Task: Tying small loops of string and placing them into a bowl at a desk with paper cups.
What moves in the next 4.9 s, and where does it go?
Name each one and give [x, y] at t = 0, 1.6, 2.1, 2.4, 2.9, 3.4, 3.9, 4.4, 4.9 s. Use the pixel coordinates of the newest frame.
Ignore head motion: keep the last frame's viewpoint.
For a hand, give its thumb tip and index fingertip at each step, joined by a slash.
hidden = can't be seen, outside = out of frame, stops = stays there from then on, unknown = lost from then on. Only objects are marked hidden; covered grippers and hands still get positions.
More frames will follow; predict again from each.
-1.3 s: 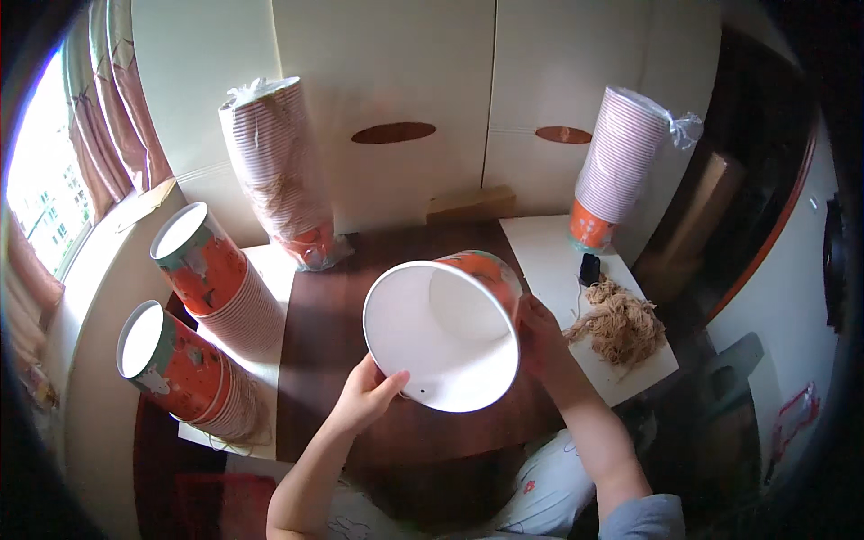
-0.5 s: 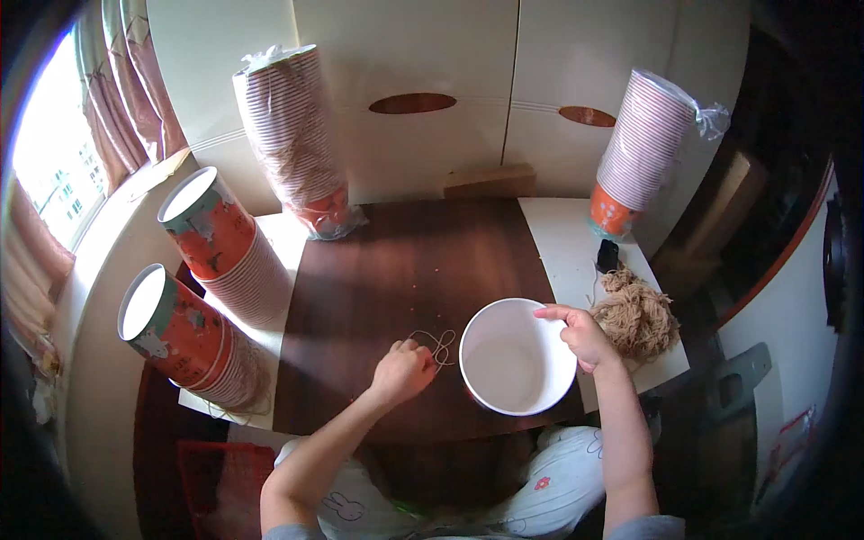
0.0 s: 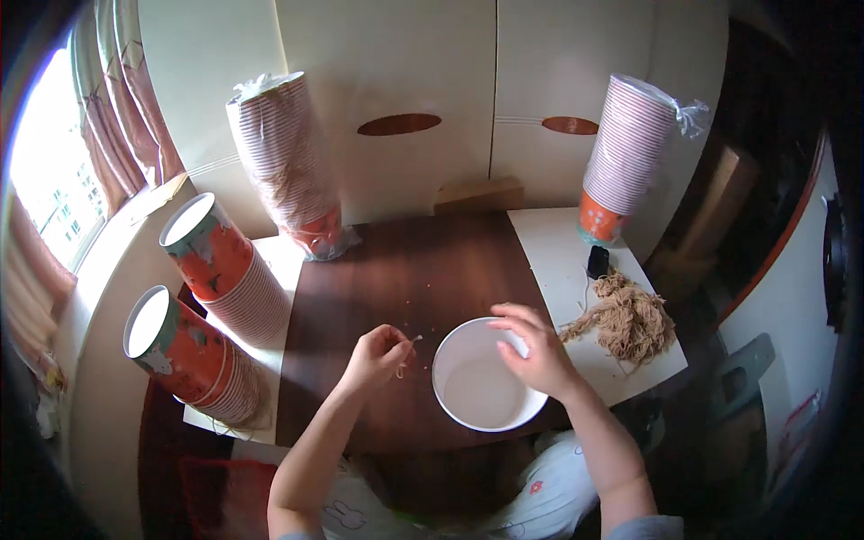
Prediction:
short piece of tan twine: [406, 352] [454, 437] [455, 436] [460, 436] [437, 402] [435, 402] [436, 402] [434, 402] [428, 387]
left hand: [408, 345]/[408, 348] [450, 416]/[447, 409] [445, 407]/[437, 399] [432, 373]/[420, 380] [427, 383]/[421, 389] [423, 386]/[424, 388] [425, 384]/[420, 391] [422, 385]/[423, 386] [414, 378]/[416, 390]
right hand: [503, 345]/[494, 323] [469, 410]/[468, 403] [473, 415]/[475, 409] [467, 385]/[470, 384] [447, 398]/[447, 398] [442, 399]/[443, 398] [443, 401]/[442, 399] [441, 401]/[440, 400] [442, 388]/[436, 386]

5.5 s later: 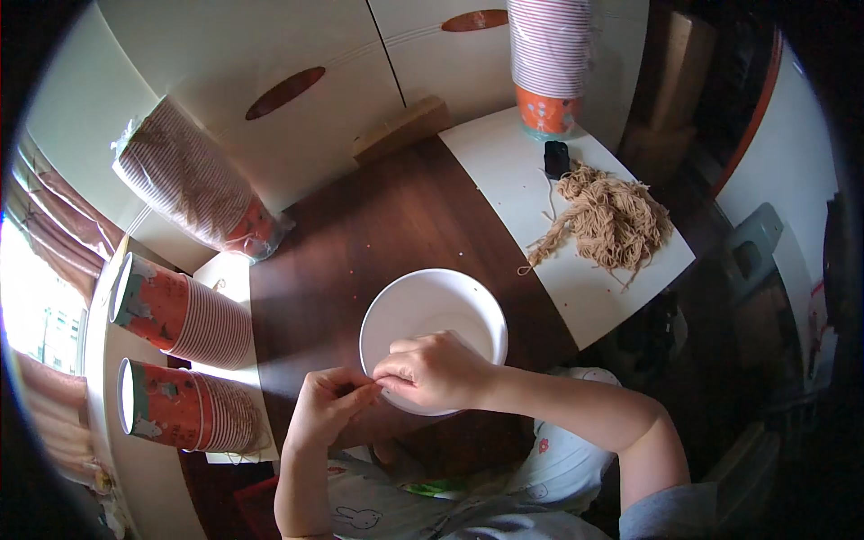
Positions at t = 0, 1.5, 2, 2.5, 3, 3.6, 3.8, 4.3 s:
short piece of tan twine: [381, 387] hidden hidden [386, 397] [394, 390] [372, 399] [403, 400] [380, 409]
left hand: [373, 386]/[374, 390] [370, 404]/[371, 395] [369, 407]/[373, 395] [379, 402]/[383, 392] [307, 419]/[314, 417] [379, 390]/[384, 381] [372, 389]/[383, 383] [366, 389]/[368, 380]
right hand: [386, 381]/[385, 379] [394, 393]/[395, 390] [394, 394]/[392, 391] [393, 390]/[389, 381] [409, 386]/[398, 375] [381, 405]/[370, 400] [385, 383]/[381, 373] [386, 413]/[390, 403]

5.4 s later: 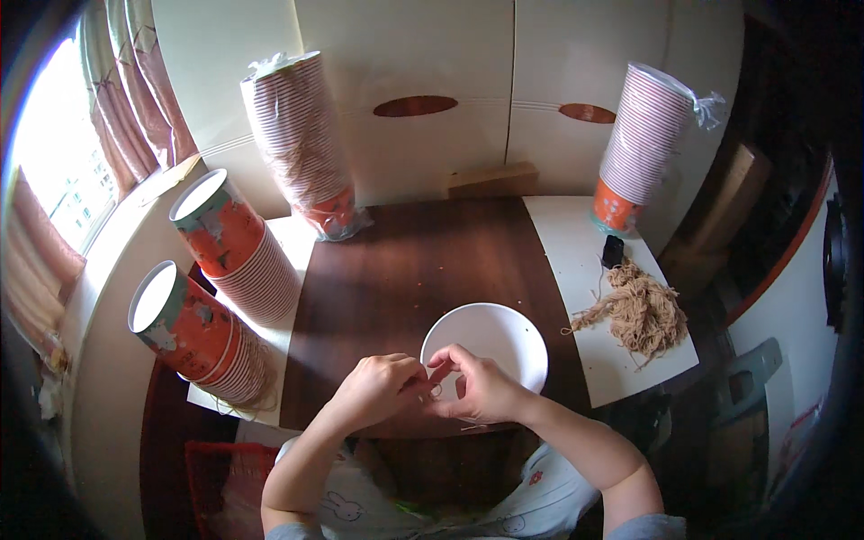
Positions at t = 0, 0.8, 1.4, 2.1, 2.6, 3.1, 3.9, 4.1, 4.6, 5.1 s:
short piece of tan twine: [437, 393] [443, 397] [452, 412] [442, 399] [441, 399] [438, 398] [437, 398] [437, 396] [438, 395] [444, 393]
left hand: [423, 387]/[418, 381] [429, 386]/[425, 363] [435, 390]/[426, 360] [420, 404]/[416, 397] [414, 399]/[410, 392] [415, 389]/[415, 381] [419, 388]/[418, 380] [425, 386]/[428, 391] stops
right hand: [431, 400]/[432, 369] [427, 401]/[441, 366] [433, 391]/[433, 372] [438, 385]/[439, 378] [436, 386]/[435, 379] [435, 388]/[433, 379] [435, 388]/[437, 380] [438, 387]/[442, 378] [443, 387]/[442, 379] [438, 392]/[439, 386]

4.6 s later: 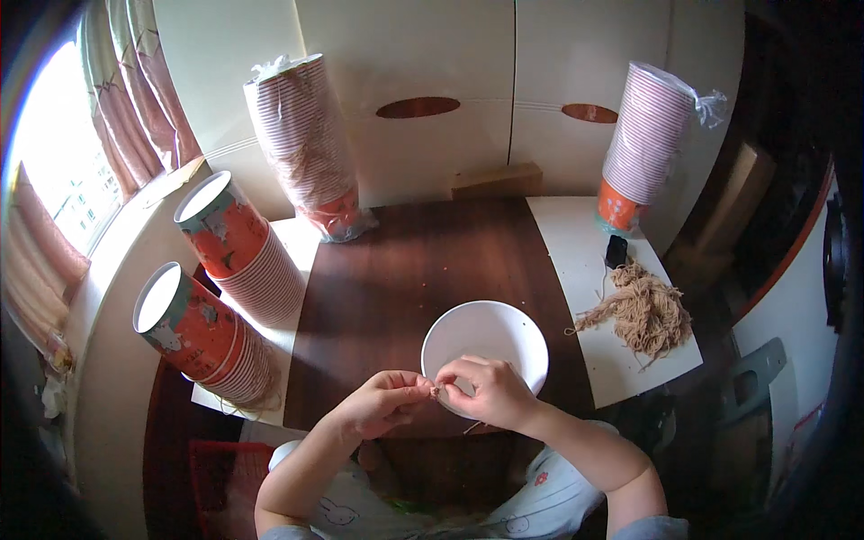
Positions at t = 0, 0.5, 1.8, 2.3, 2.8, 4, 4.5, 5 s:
orange paper bucket with white interior: [485, 351] [485, 351] [485, 351] [485, 351] [485, 351] [485, 351] [486, 368] [443, 350]
short piece of tan twine: [440, 394] [446, 392] [445, 390] [440, 388] [443, 385] [451, 398] [491, 376] [552, 367]
left hand: [425, 385]/[430, 390] [425, 381]/[433, 389] [431, 383]/[433, 382] [427, 377]/[430, 376] [431, 388]/[432, 371] [443, 402]/[436, 394] [447, 414]/[443, 408] [466, 411]/[452, 395]
right hand: [445, 387]/[444, 379] [440, 392]/[440, 386] [443, 380]/[444, 378] [446, 382]/[448, 381] [453, 378]/[451, 379] [455, 383]/[451, 399] [552, 333]/[543, 360] [690, 316]/[657, 304]

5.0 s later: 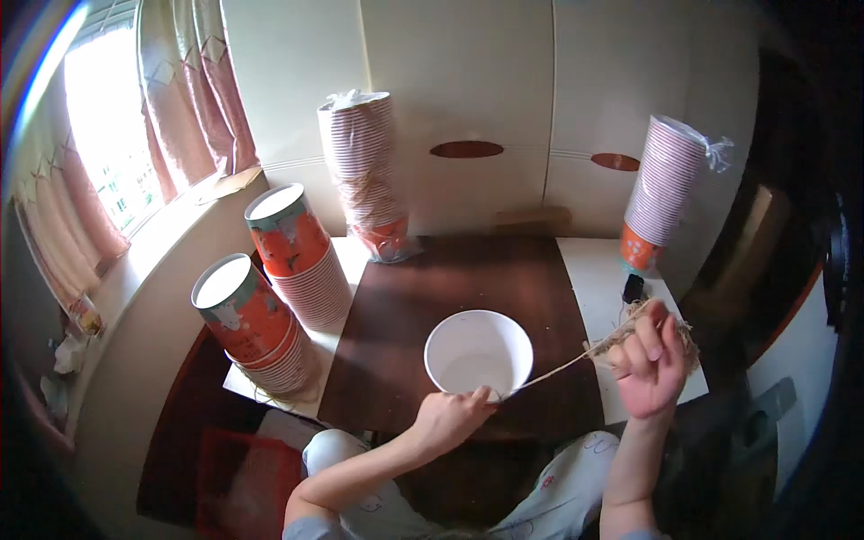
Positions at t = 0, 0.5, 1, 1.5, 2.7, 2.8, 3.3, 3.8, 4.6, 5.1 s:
orange paper bucket with white interior: [478, 356] [486, 375] stops
short piece of tan twine: [570, 363] [553, 397] [514, 374] [458, 347] [442, 352] [442, 351] [440, 353] [442, 347] [436, 344] [430, 350]
left hand: [493, 409]/[483, 395] [511, 394]/[525, 390] [482, 367]/[481, 365] [448, 361]/[453, 354] [434, 355]/[440, 348] [432, 355]/[438, 349] [404, 339]/[405, 341] [433, 338]/[439, 334] [431, 344]/[429, 342] [431, 345]/[426, 341]
right hand: [677, 316]/[649, 305] [598, 305]/[589, 321] [517, 310]/[499, 316] [452, 363]/[453, 340] [451, 350]/[453, 349] [451, 351]/[453, 350] [462, 356]/[462, 345] [466, 342]/[457, 345] [440, 365]/[442, 361] [435, 352]/[440, 340]

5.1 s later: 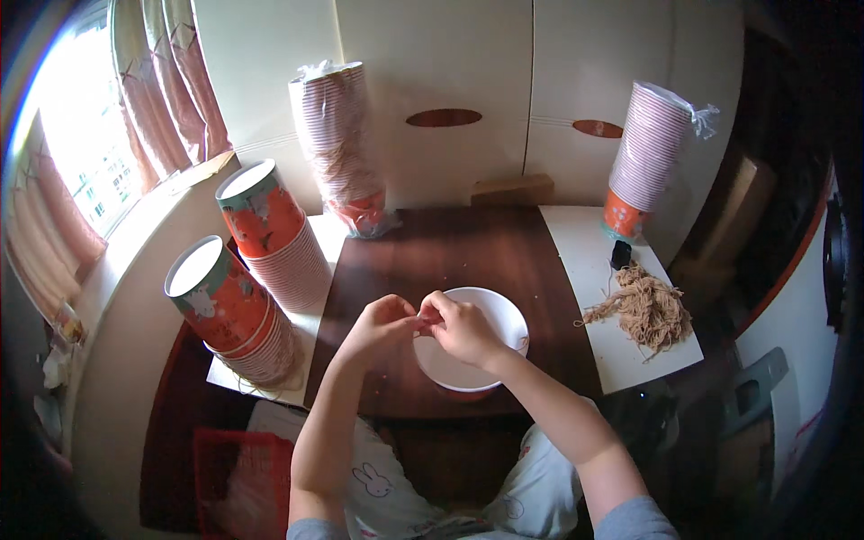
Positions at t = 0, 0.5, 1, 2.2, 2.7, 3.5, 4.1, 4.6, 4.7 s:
left hand: [418, 319]/[413, 315] [403, 331]/[402, 327] [403, 324]/[404, 316] [412, 317]/[419, 321] [415, 325]/[417, 321] [410, 316]/[411, 308] [417, 320]/[415, 318] [413, 309]/[411, 309] [412, 311]/[410, 312]

